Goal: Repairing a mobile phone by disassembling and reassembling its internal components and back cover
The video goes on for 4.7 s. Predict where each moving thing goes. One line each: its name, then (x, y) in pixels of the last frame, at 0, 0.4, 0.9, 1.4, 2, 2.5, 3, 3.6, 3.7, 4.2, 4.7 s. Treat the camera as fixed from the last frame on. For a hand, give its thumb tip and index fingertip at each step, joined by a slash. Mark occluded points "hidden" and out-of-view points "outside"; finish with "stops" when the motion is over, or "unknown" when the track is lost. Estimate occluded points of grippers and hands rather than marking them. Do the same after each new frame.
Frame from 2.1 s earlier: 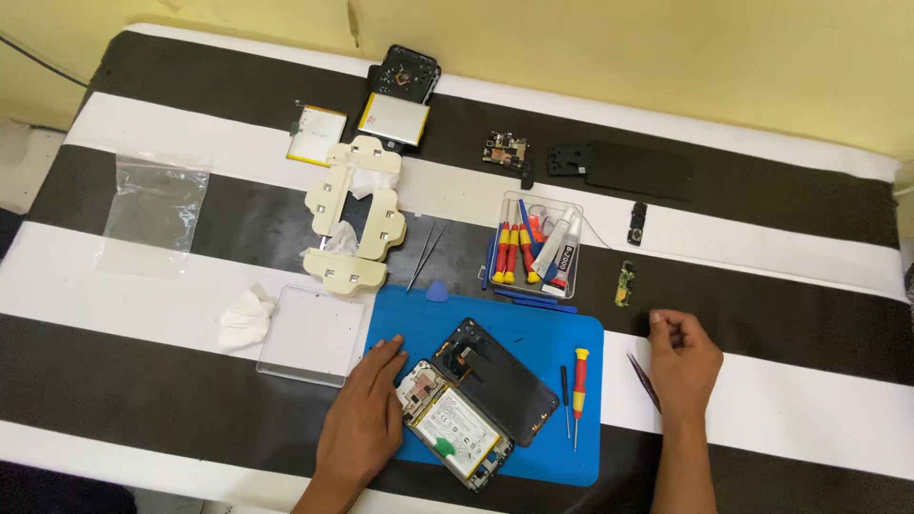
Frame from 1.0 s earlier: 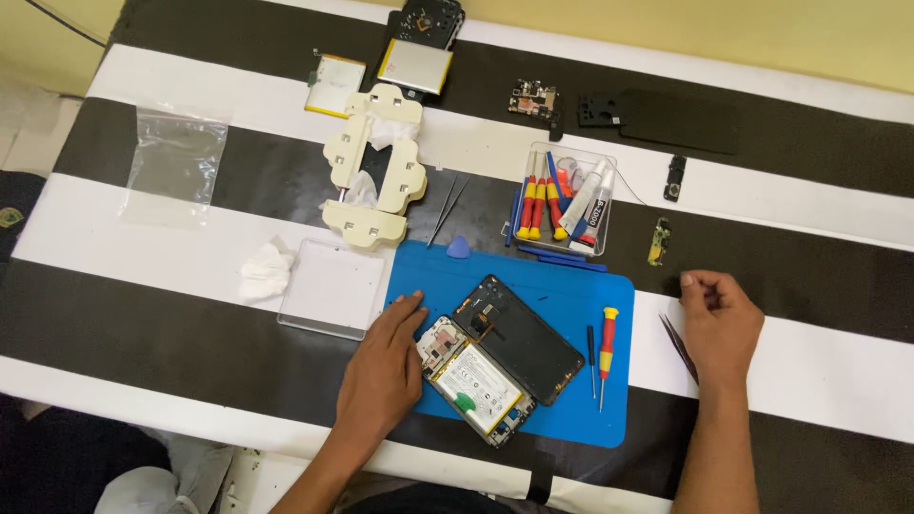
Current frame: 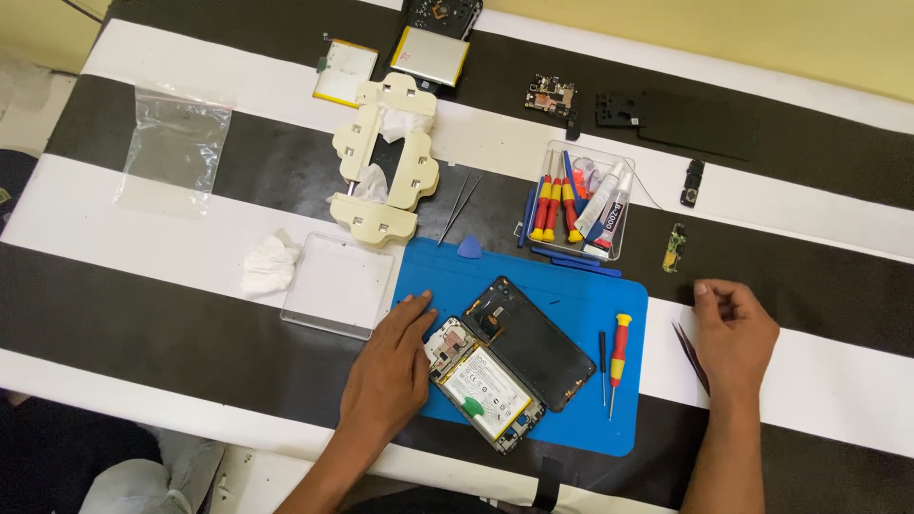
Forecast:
small green and gold circuit board: (674, 248) (674, 248) (674, 248) (674, 248) (674, 248) (682, 243) (704, 318) (519, 431) (514, 432) stops
left hand: (422, 341)/(433, 309) (436, 345)/(439, 322) (434, 345)/(440, 323) (440, 348)/(441, 323) (439, 347)/(442, 323) (437, 347)/(441, 321) (433, 347)/(437, 321) (473, 441)/(481, 412) (482, 448)/(491, 425) stops
right hand: (702, 288)/(698, 285) (703, 289)/(696, 286) (697, 291)/(695, 286) (695, 291)/(693, 284) (685, 275)/(691, 272) (680, 249)/(692, 243) (713, 318)/(725, 308) (538, 433)/(553, 404) (531, 432)/(546, 409) (532, 430)/(542, 411) (530, 434)/(537, 414)

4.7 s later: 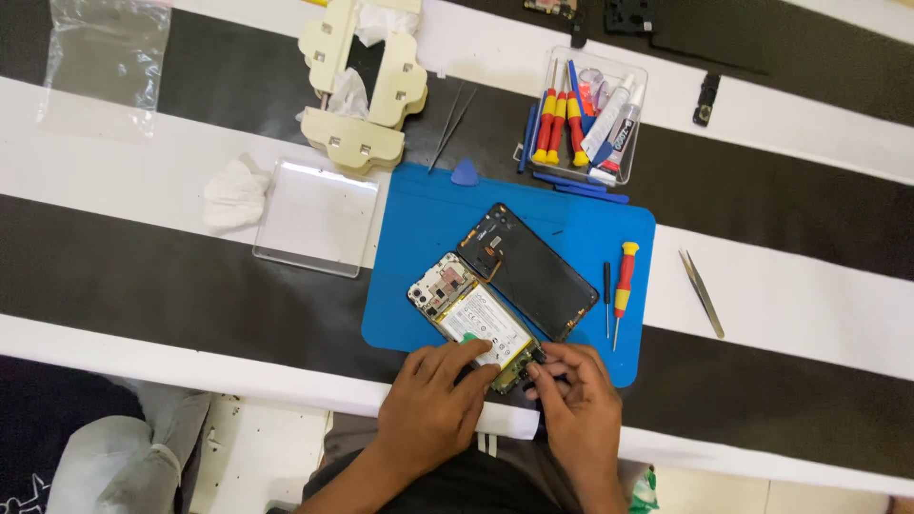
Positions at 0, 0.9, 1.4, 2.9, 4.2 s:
left hand: (486, 381)/(497, 368) (449, 264)/(476, 237) (438, 261)/(453, 240) (465, 264)/(478, 254) (452, 271)/(464, 250)
right hand: (534, 370)/(541, 349) (557, 318)/(557, 303) (518, 304)/(523, 273) (505, 302)/(505, 295) (507, 305)/(510, 298)

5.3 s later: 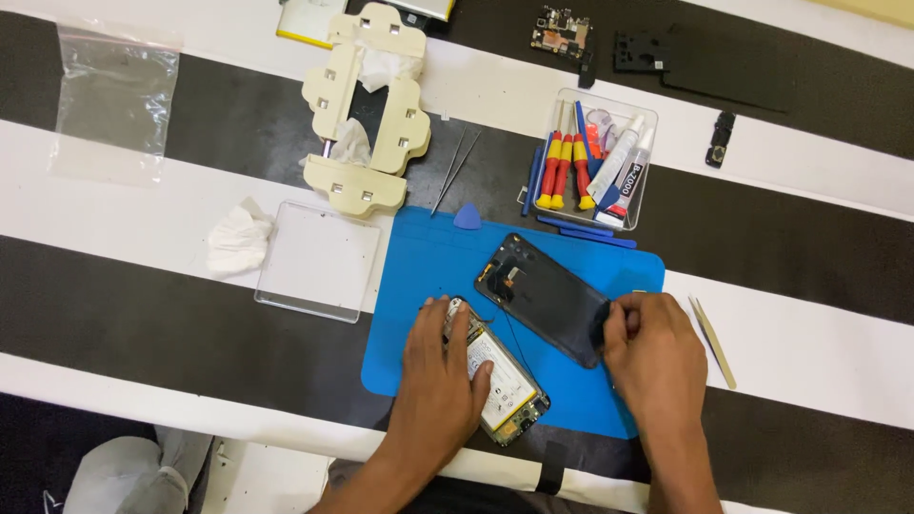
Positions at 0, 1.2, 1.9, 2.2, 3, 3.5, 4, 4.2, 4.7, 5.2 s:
opened phone body with battery: (490, 373) (486, 374) (485, 372) (483, 372) (461, 377) stops
phone back cover: (546, 298) (512, 327) (531, 291) stops
small green and gold circuit board: (520, 421) (514, 429) (514, 427) (515, 427) (474, 439) stops
left hand: (488, 359)/(466, 306) (447, 340)/(450, 306) (439, 353)/(448, 328) (420, 351)/(426, 321) (409, 346)/(417, 318) (378, 346)/(386, 310) (383, 352)/(388, 325) (387, 349)/(395, 324) (340, 307)/(348, 291) (340, 295)/(345, 279)
right hand: (618, 312)/(620, 313) (555, 402)/(565, 390) (604, 312)/(610, 310) (604, 331)/(617, 315) (505, 441)/(511, 423) (551, 403)/(557, 395) (554, 404)/(558, 381) (550, 397)/(552, 391) (541, 388)/(545, 380) (552, 380)/(552, 354)

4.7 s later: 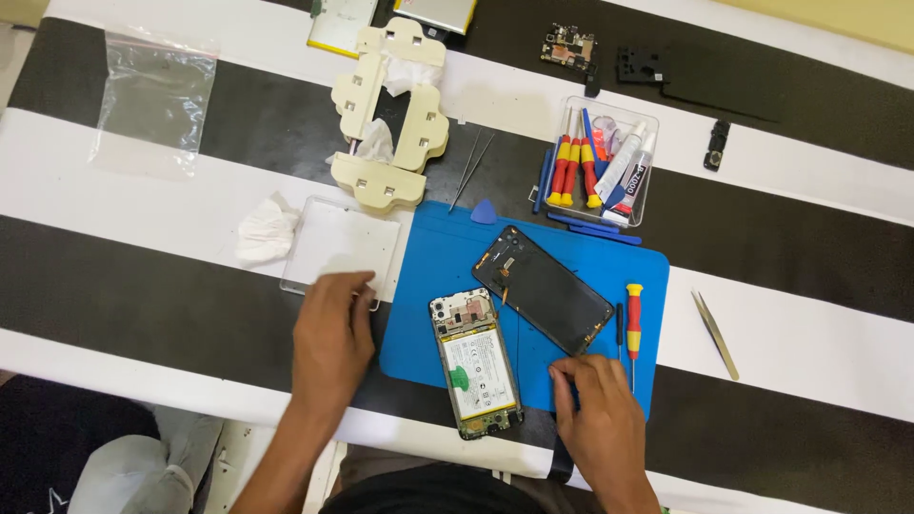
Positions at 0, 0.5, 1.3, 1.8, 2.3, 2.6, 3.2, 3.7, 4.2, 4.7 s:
left hand: (363, 293)/(371, 278) (364, 282)/(368, 266) (347, 299)/(351, 276) (341, 299)/(346, 277) (342, 299)/(346, 278) (343, 298)/(350, 274) (336, 293)/(344, 271) (369, 318)/(367, 319) (374, 322)/(369, 318) (382, 326)/(377, 325)
right hand: (553, 375)/(557, 367) (564, 366)/(563, 341) (569, 392)/(527, 343) (555, 385)/(540, 363) (546, 379)/(541, 366) (542, 328)/(538, 312) (376, 261)/(365, 259) (535, 326)/(529, 309) (551, 378)/(551, 360) (555, 362)/(554, 361)

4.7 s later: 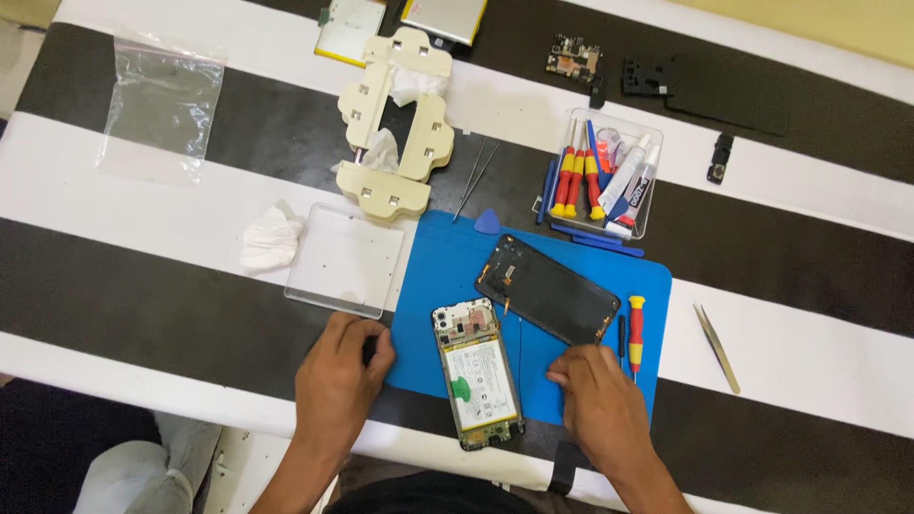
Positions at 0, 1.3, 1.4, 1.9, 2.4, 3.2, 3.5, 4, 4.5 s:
left hand: (385, 335)/(380, 333) (348, 303)/(361, 285) (351, 302)/(361, 284) (350, 303)/(361, 287) (351, 302)/(362, 289) (342, 301)/(354, 287) (389, 335)/(397, 310) (459, 324)/(460, 290) (459, 323)/(461, 295)
right hand: (557, 372)/(556, 372) (558, 353)/(553, 337) (546, 378)/(546, 356) (542, 350)/(545, 351) (522, 274)/(524, 288) (533, 279)/(526, 269) (651, 397)/(650, 385) (606, 362)/(642, 315) (590, 347)/(612, 300)

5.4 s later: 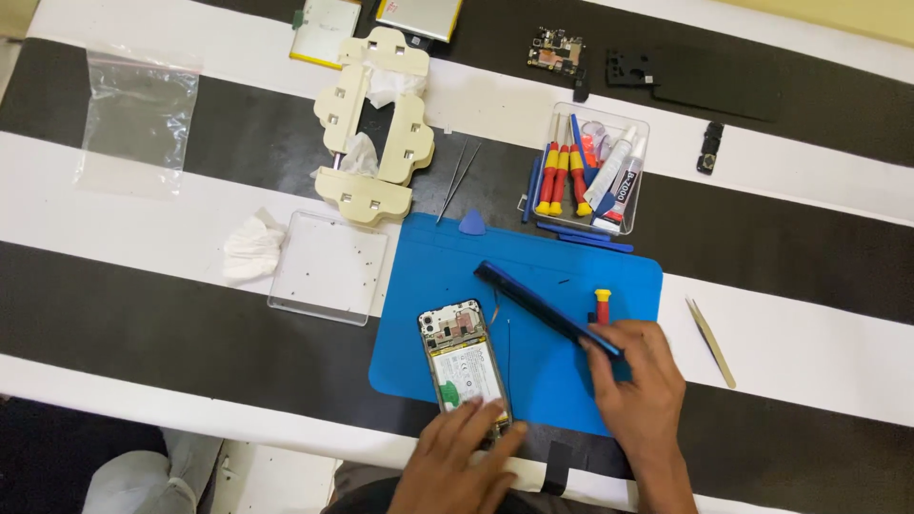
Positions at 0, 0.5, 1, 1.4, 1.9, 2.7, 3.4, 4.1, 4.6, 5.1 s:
opened phone body with battery: (466, 373) (461, 371) (444, 378) stops
phone back cover: (547, 308) (547, 301) (510, 344) (524, 340) (539, 326) (534, 314) stops
small green and gold circuit board: hidden hidden hidden hidden hidden (477, 449) (515, 448) (581, 390) (570, 391) (561, 394)
left hand: (516, 472)/(521, 428) (479, 446)/(524, 439) (469, 461)/(499, 441) (469, 453)/(491, 422) (466, 458)/(462, 421) (474, 461)/(473, 447) (514, 481)/(513, 473) (439, 349)/(449, 327) (448, 331)/(462, 314) (432, 342)/(460, 330)
right hand: (585, 340)/(592, 325) (585, 331)/(600, 321) (557, 407)/(559, 379) (573, 380)/(581, 378) (576, 369)/(590, 355) (582, 347)/(593, 331) (507, 434)/(500, 418) (550, 369)/(546, 372) (532, 379)/(528, 376) (527, 383)/(524, 382)

